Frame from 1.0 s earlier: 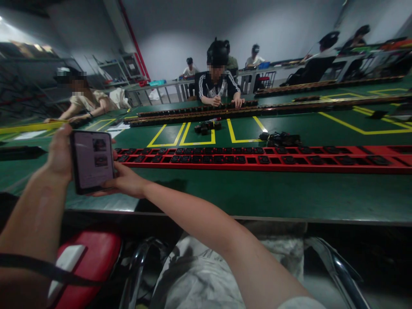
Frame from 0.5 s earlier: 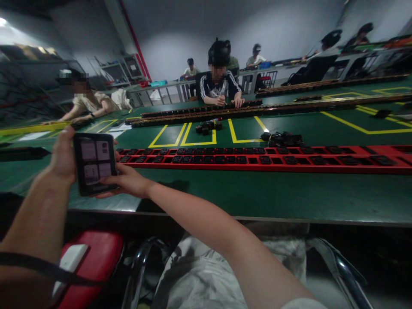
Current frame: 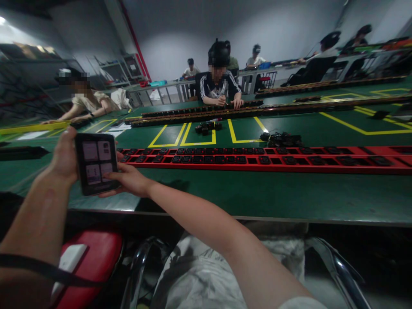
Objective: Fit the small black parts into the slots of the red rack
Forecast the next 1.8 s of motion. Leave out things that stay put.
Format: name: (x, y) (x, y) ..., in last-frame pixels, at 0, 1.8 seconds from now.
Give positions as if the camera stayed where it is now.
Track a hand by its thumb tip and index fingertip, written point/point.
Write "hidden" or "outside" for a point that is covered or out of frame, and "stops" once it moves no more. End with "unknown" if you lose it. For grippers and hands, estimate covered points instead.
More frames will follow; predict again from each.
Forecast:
smartphone: (98, 163) (116, 154)
left hand: (78, 126)/(111, 141) (131, 175)/(102, 153)
right hand: (98, 177)/(99, 171) (132, 155)/(109, 166)

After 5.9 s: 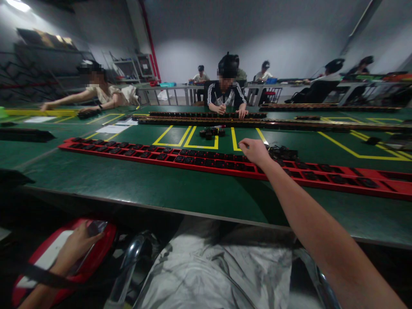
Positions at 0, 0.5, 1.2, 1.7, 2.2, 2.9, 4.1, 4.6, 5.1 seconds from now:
smartphone: hidden (94, 232) (89, 240) stops

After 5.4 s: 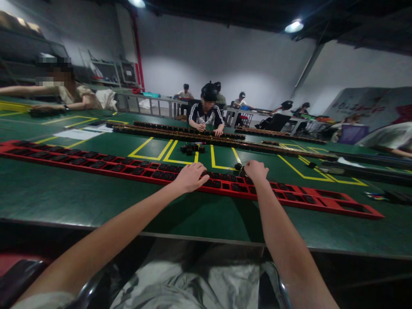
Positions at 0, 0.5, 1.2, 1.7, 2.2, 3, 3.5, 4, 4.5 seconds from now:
small black part: hidden hidden (235, 168) (238, 159) (245, 165) (242, 170) stops
left hand: (209, 174)/(206, 172) (211, 183)/(210, 174) stops
right hand: (247, 166)/(247, 166) (241, 167)/(240, 164) (238, 170)/(233, 166) (234, 164)/(234, 158) (242, 169)/(241, 163) (241, 174)/(239, 173) (242, 176)/(240, 175) (240, 176)/(238, 178) (239, 172)/(238, 177)

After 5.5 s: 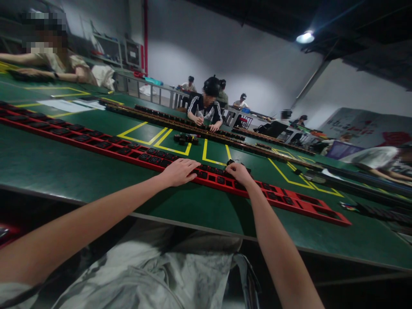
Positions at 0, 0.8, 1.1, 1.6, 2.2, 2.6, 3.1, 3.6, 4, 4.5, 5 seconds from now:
right hand: (226, 169)/(226, 172) (229, 171)/(229, 171) (228, 172)/(229, 174) (227, 173)/(228, 175) (233, 168)/(231, 167) (234, 168)/(229, 165) (232, 169)/(230, 169) (231, 167)/(230, 164) stops

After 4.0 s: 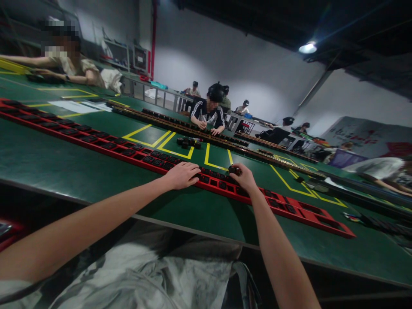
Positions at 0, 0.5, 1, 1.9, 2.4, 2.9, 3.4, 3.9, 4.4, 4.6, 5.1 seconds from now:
left hand: (199, 178)/(201, 172) (199, 178)/(201, 172) (199, 178)/(200, 172) (198, 178)/(201, 172) (199, 178)/(201, 172) (198, 178)/(200, 172) (198, 178)/(200, 172) (173, 150)/(176, 149) (148, 154)/(150, 151) (148, 151)/(149, 149) (143, 149)/(147, 150)
right hand: (231, 174)/(231, 167) (235, 171)/(233, 167) (235, 170)/(233, 169) (240, 174)/(233, 167) stops

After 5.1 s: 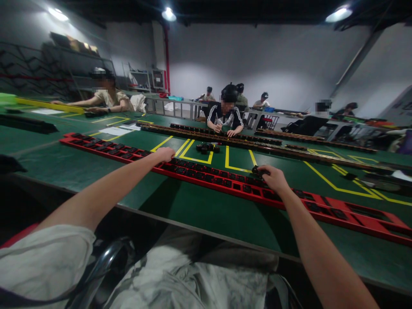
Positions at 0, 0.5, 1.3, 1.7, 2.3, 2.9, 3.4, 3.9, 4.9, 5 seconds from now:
long red slotted rack: (205, 181) (208, 181) (206, 180) (215, 183) (224, 185) (221, 185) (221, 184) (217, 183) (183, 174) (186, 173)
left hand: (167, 160)/(170, 160) (168, 158)/(170, 159) (154, 157)/(157, 157) (153, 156)/(155, 156) (200, 181)/(199, 178) (181, 178)/(175, 170) (173, 177)/(165, 172) (162, 174)/(159, 171) (140, 161)/(136, 160) (154, 160)/(153, 158)
right hand: (264, 175)/(256, 170) (264, 176)/(256, 170) (263, 174)/(256, 169) (261, 172)/(256, 169) (259, 171)/(256, 168) (258, 171)/(255, 170) (258, 172)/(254, 171) (259, 171)/(255, 170) (249, 175)/(250, 168) (249, 175)/(249, 169)

